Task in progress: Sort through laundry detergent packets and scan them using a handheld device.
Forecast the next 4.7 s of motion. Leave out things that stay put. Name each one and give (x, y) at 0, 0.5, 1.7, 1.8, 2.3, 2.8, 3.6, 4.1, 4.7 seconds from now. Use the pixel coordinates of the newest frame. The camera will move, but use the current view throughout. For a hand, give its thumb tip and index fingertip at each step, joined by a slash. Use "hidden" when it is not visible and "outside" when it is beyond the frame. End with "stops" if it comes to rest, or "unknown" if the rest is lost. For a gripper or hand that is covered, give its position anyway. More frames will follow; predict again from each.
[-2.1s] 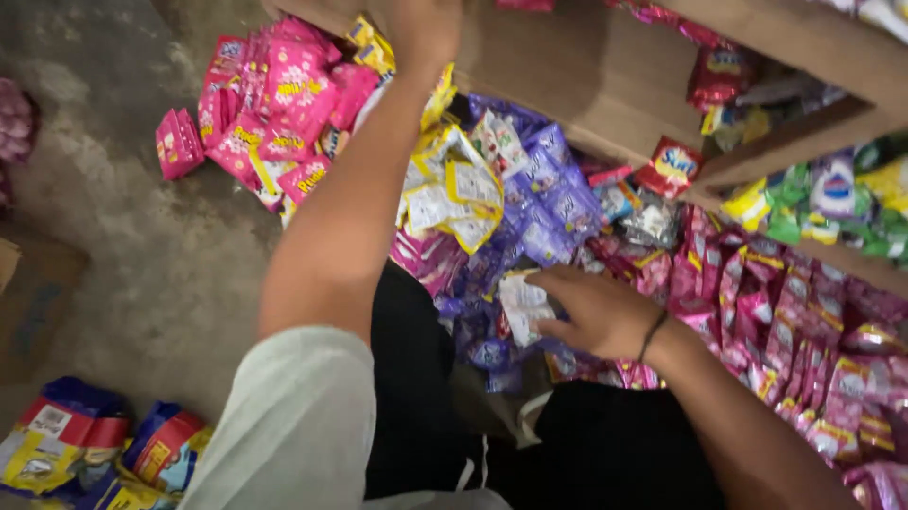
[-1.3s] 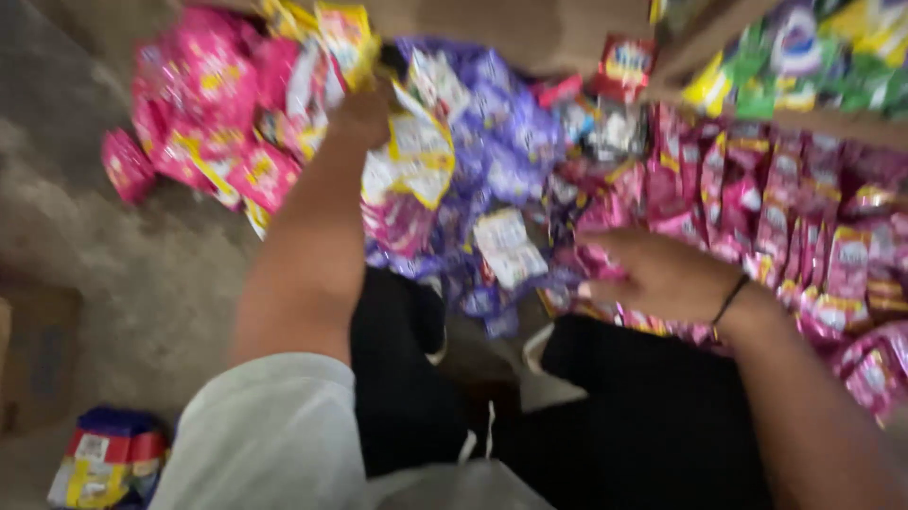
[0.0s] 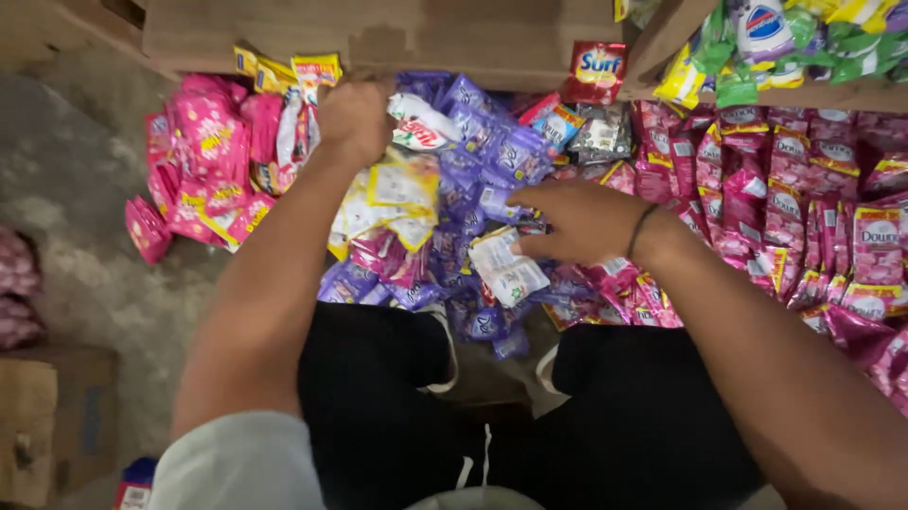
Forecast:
white Ariel detergent packet bundle: (420, 125) (505, 115) (516, 170) (521, 164) (501, 133) (458, 128) (502, 146) (490, 116) (516, 135)
left hand: (388, 119)/(390, 96) (453, 87)/(462, 76) (507, 225)/(507, 112) (517, 210)/(520, 135) (501, 134)/(499, 104) (456, 91)/(470, 79) (485, 118)/(489, 90) (449, 87)/(465, 68) (485, 156)/(485, 94)
right hand: (519, 251)/(513, 202) (541, 129)/(550, 82) (515, 214)/(535, 128) (520, 201)/(538, 114) (515, 196)/(535, 99) (490, 210)/(515, 95) (578, 92)/(554, 91) (563, 119)/(558, 77) (568, 102)/(582, 54)

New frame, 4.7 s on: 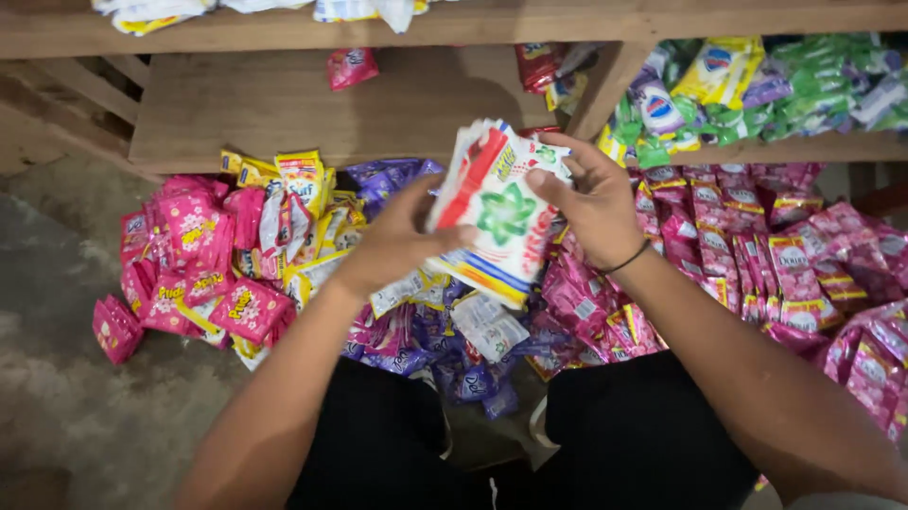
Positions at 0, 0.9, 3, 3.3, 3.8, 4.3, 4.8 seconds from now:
white Ariel detergent packet bundle: (498, 210) (496, 189) hidden hidden hidden hidden hidden
white Ariel detergent packet bundle: (488, 326) (488, 326) (488, 326) (490, 324) (491, 323) (508, 328) (521, 273)
left hand: (469, 229)/(461, 180) (478, 190)/(474, 167) unknown
right hand: (531, 181)/(535, 145) (508, 197)/(514, 155) (534, 299)/(525, 261) (526, 283)/(515, 245) (531, 279)/(527, 247) (539, 277)/(533, 236) (550, 208)/(522, 220)

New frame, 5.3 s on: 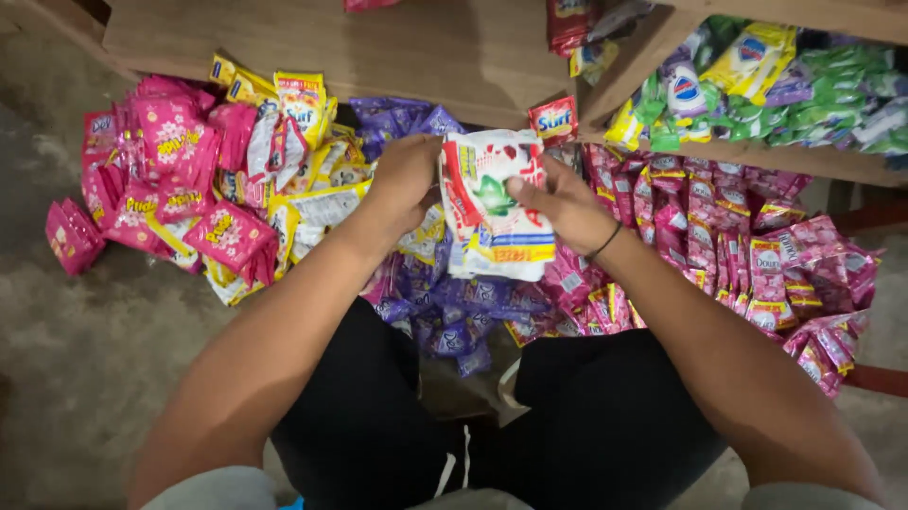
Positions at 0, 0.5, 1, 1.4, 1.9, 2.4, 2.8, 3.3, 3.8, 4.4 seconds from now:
white Ariel detergent packet bundle: (495, 203) (529, 167) (545, 161) (535, 165) (529, 167) (521, 153) (529, 152) (510, 116) (498, 140) (504, 132)
left hand: (448, 135)/(459, 146) (524, 191)/(525, 135) (462, 127)/(499, 118) (507, 147)/(497, 124) (483, 115)/(494, 117) (456, 100)/(479, 106) (457, 99)/(477, 101) (454, 86)/(482, 77) (451, 88)/(460, 77) (453, 91)/(448, 73)
right hand: (512, 188)/(503, 161) (552, 153)/(565, 111) (559, 174)/(571, 129) (555, 165)/(583, 113) (571, 137)/(570, 123) (550, 161)/(547, 117) (558, 168)/(558, 122) (588, 147)/(559, 115) (522, 172)/(522, 135) (518, 174)/(527, 130)

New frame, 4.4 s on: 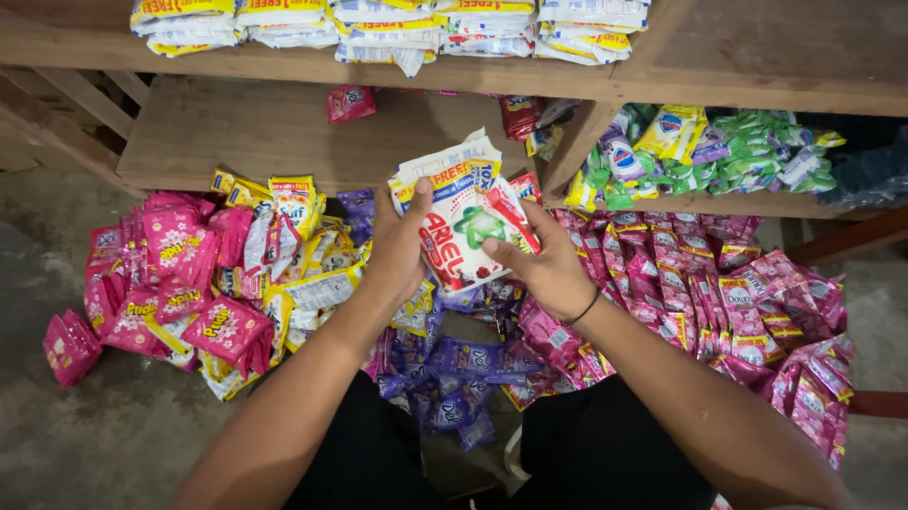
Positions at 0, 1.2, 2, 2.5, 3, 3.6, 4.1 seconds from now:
white Ariel detergent packet bundle: (465, 215) (628, 17) outside (618, 9) hidden hidden hidden
left hand: (421, 185)/(417, 170) (607, 79)/outside outside (593, 30)/outside (419, 241)/(413, 218) (402, 283)/(412, 268) (391, 292)/(408, 271)
right hand: (486, 247)/(489, 210) (632, 71)/(670, 36) (601, 54)/(641, 1) (592, 67)/(616, 22) (522, 185)/(540, 178) (499, 343)/(490, 286) (497, 350)/(484, 299)

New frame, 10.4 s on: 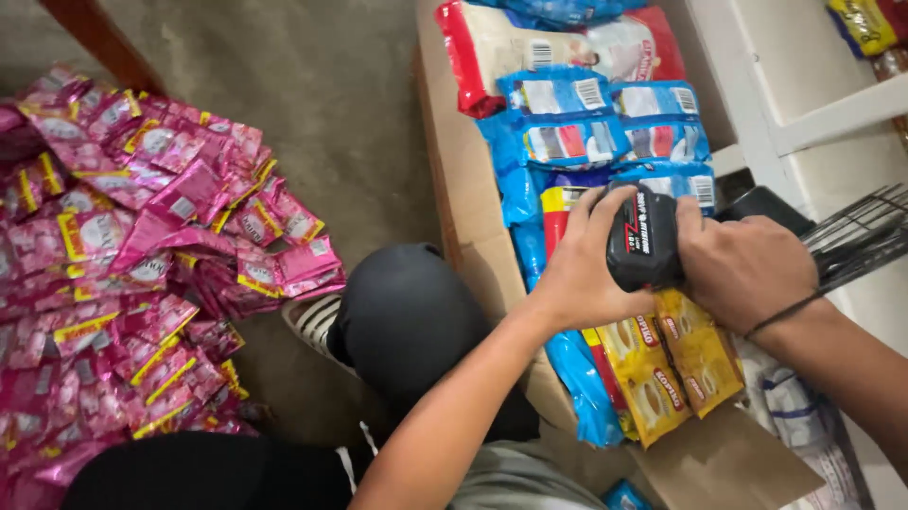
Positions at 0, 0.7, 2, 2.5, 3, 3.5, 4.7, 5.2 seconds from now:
black cordless fan with wire cage: (794, 241) (775, 201) hidden hidden hidden hidden hidden hidden
black battery pack with red button: (640, 238) (644, 309) (577, 256) (451, 343) (310, 440) outside hidden hidden
left hand: (651, 298)/(630, 189) (643, 357)/(662, 270) (605, 304)/(592, 248) unknown
right hand: (695, 251)/(692, 211) (684, 216)/(719, 172) (670, 20)/outside (171, 244)/(110, 215) outside outside unknown

